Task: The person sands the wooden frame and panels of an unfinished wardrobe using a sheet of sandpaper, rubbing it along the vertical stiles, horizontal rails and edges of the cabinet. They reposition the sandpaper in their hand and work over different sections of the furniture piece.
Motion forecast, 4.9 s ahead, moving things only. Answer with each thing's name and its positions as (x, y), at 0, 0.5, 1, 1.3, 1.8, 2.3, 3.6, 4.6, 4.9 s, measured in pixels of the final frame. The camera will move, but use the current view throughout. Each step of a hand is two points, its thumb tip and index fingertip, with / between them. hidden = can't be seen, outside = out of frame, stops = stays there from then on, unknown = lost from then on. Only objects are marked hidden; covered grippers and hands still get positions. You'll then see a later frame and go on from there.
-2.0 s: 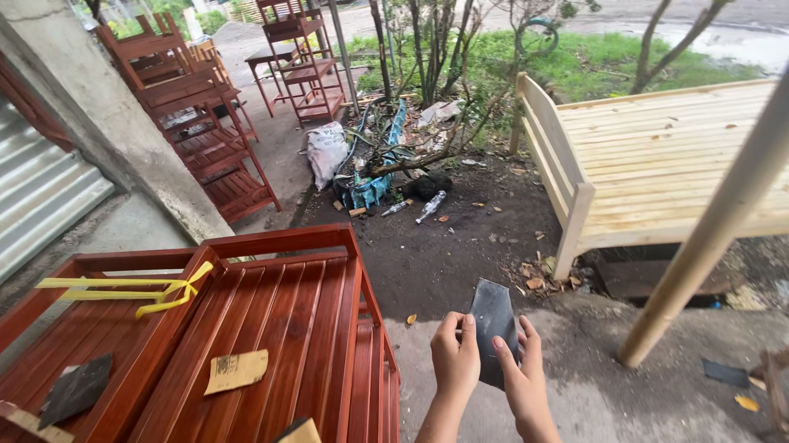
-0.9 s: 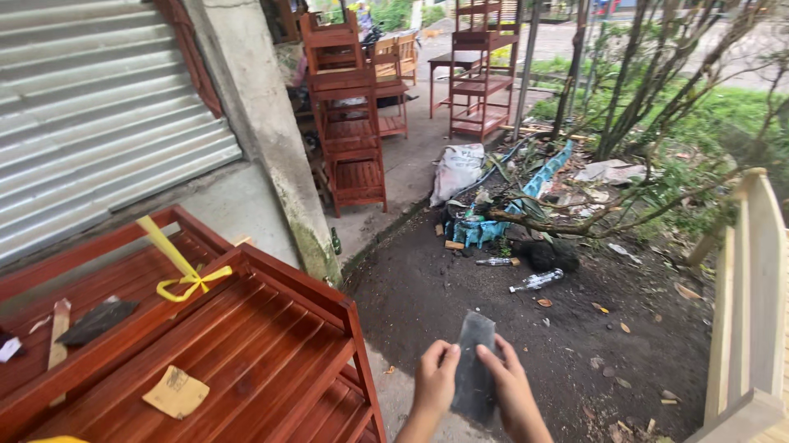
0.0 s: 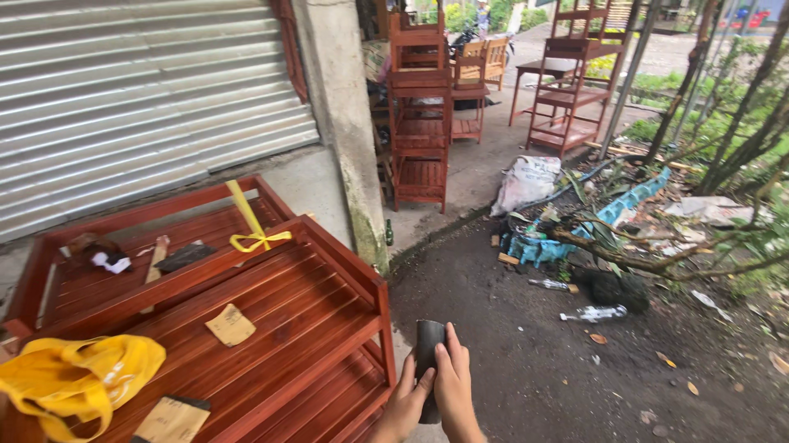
black sandpaper sheet with tan backing: (430, 369) outside outside outside outside outside outside outside outside
left hand: (433, 363)/(427, 338) outside outside outside outside outside outside outside outside
right hand: (442, 346)/(449, 325) outside/(232, 417) outside outside outside outside outside outside outside

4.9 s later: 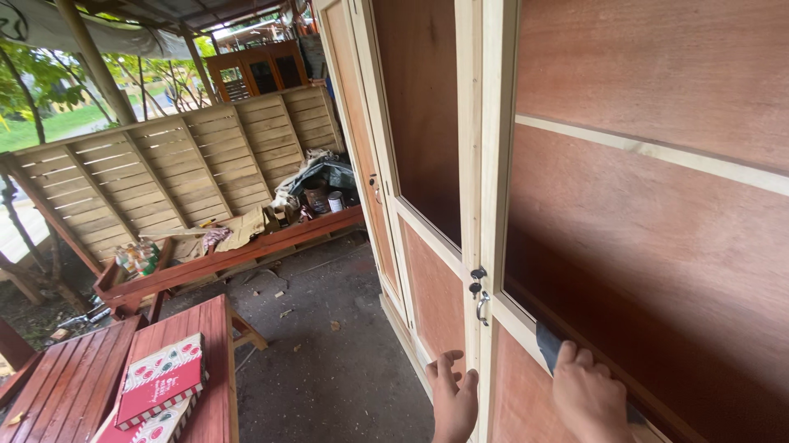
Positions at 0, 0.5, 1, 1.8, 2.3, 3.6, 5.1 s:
black sandpaper sheet with tan backing: (573, 367) (579, 372) (565, 358) (555, 351) (552, 348) (527, 325) (522, 322)
right hand: (561, 369)/(575, 353) (562, 376)/(577, 355) (554, 365)/(569, 345) (554, 363)/(561, 341) (549, 360)/(557, 336) (521, 334)/(532, 310) (520, 334)/(527, 300)

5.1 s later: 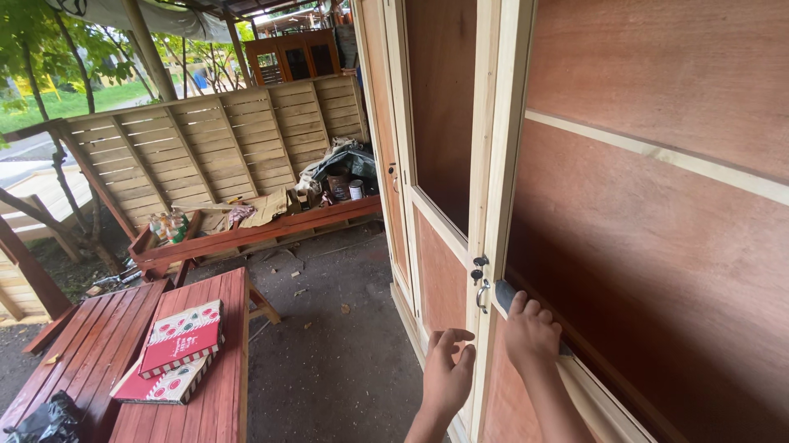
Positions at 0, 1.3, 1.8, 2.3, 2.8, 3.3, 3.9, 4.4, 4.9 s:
black sandpaper sheet with tan backing: (521, 313) (521, 321) (552, 349) (548, 339) outside outside outside outside outside
left hand: (468, 351)/(468, 339) (473, 352)/(474, 342) (472, 325)/(475, 318) (487, 309)/(490, 301) (662, 437)/(660, 435) outside outside outside (693, 437)/(688, 429)
right hand: (518, 323)/(528, 292) (511, 327)/(517, 294) (531, 352)/(544, 319) (528, 342)/(536, 304) outside outside outside outside outside

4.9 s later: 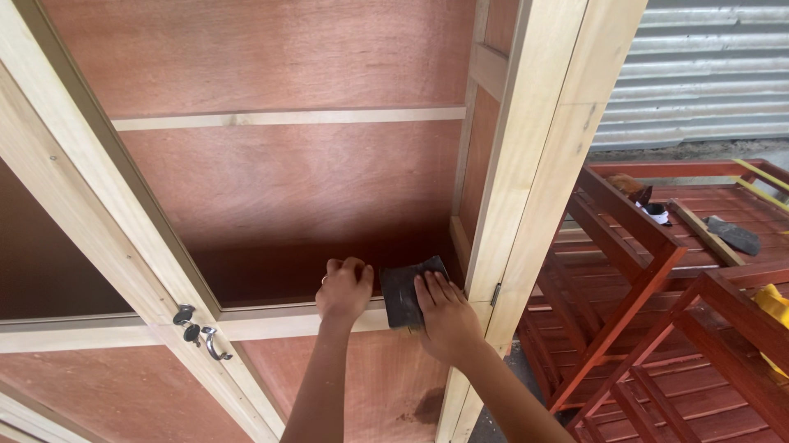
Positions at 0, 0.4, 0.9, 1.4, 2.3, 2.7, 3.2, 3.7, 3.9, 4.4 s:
black sandpaper sheet with tan backing: (415, 293) (421, 295) (420, 285) (419, 306) (400, 313) (433, 291) (504, 315) (538, 329) (577, 339) (676, 389)
left hand: (368, 266)/(362, 267) (360, 274)/(358, 274) (358, 276)/(358, 276) (360, 274)/(358, 276) (360, 273)/(362, 275) (362, 263)/(362, 264) (450, 322)/(460, 295) (456, 328)/(453, 295) (451, 319)/(453, 301) (608, 356)/(595, 338)
right hand: (420, 317)/(422, 275) (417, 323)/(432, 279) (417, 316)/(432, 280) (413, 327)/(429, 283) (404, 347)/(409, 298) (440, 328)/(444, 279) (537, 314)/(517, 310) (573, 328)/(548, 327) (616, 342)/(589, 339) (735, 384)/(698, 374)

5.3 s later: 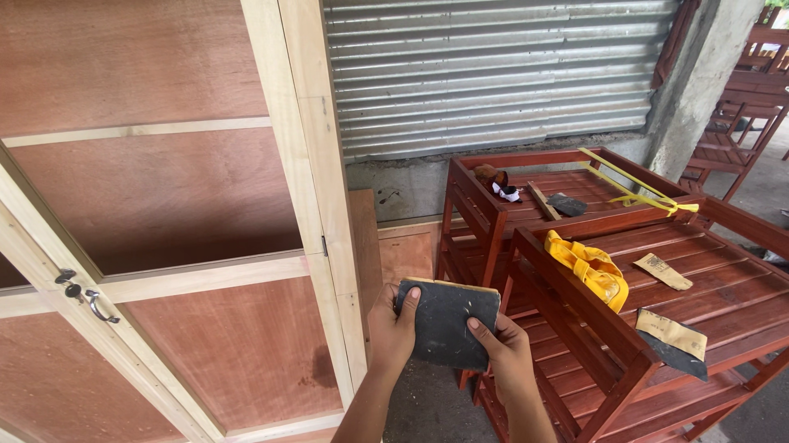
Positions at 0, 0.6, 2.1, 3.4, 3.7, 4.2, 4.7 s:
black sandpaper sheet with tan backing: (446, 324) (459, 316) (329, 299) (514, 313) (538, 316) (519, 316) (441, 303)
left hand: (416, 289)/(412, 303) (426, 284)/(427, 297) (317, 309)/(319, 303) (511, 301)/(510, 305) (531, 303)/(526, 300) (529, 327)/(525, 309) (432, 320)/(431, 290)
right hand: (472, 320)/(467, 320) (486, 318)/(480, 316) (345, 316)/(354, 306) (542, 320)/(533, 319) (571, 326)/(562, 326) (533, 321)/(532, 327) (459, 306)/(461, 298)

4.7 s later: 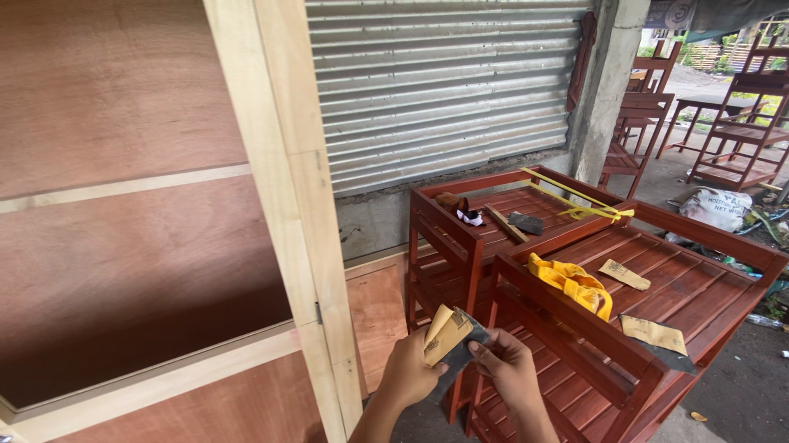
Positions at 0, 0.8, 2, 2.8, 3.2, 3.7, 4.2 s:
black sandpaper sheet with tan backing: (452, 346) (290, 332) (227, 304) (234, 316) (229, 314) (231, 315) (224, 320)
left hand: (449, 367)/(439, 334) (258, 354)/(258, 319) (220, 300)/(219, 299) (214, 328)/(211, 314) (211, 330)/(205, 321) (206, 337)/(202, 335) (199, 335)/(193, 333)
right hand: (471, 346)/(470, 336) (325, 326)/(321, 321) (290, 315)/(286, 307) (263, 316)/(269, 314) (254, 317)/(264, 321) (249, 320)/(265, 323) (244, 324)/(256, 324)

